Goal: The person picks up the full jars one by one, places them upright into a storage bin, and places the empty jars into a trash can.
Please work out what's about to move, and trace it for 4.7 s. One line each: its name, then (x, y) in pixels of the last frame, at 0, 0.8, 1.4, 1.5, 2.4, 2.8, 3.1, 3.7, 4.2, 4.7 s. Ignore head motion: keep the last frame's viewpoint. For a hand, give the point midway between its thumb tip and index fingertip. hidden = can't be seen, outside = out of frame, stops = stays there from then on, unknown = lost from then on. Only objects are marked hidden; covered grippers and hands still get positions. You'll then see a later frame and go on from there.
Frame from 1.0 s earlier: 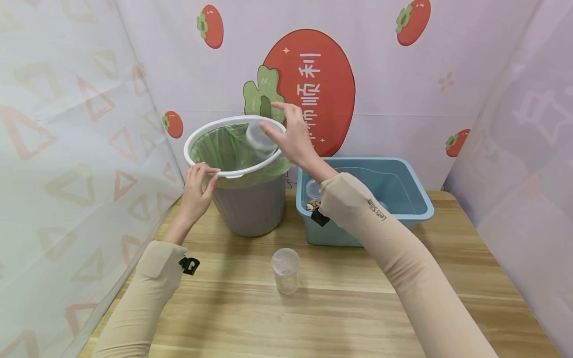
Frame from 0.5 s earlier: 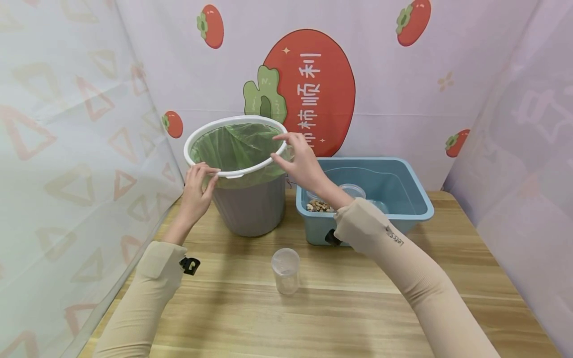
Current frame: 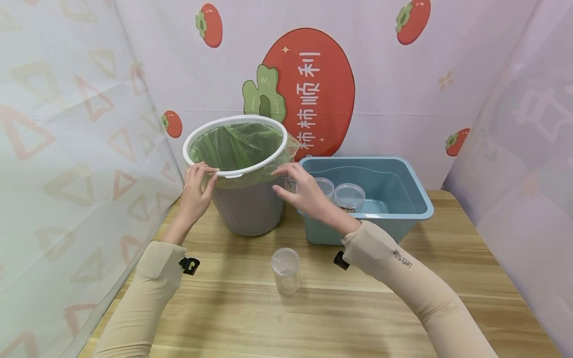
empty clear plastic jar with lid: (286, 271) (286, 271) (286, 271) (286, 271) (286, 271) (286, 272) (286, 272) (287, 265) (290, 247) (292, 213)
right hand: (273, 182) (276, 232) (282, 255) (283, 257) (280, 267) (280, 269) (279, 268) (282, 259) (286, 237) (293, 202)

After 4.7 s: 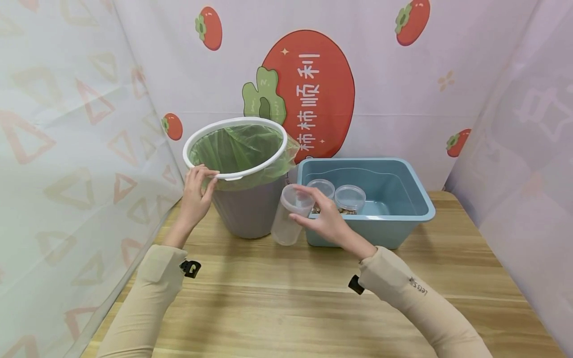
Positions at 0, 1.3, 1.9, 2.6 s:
empty clear plastic jar with lid: (292, 215) (275, 148) (266, 131) (243, 155)
right hand: (293, 204) (284, 124) (274, 110) (268, 128)

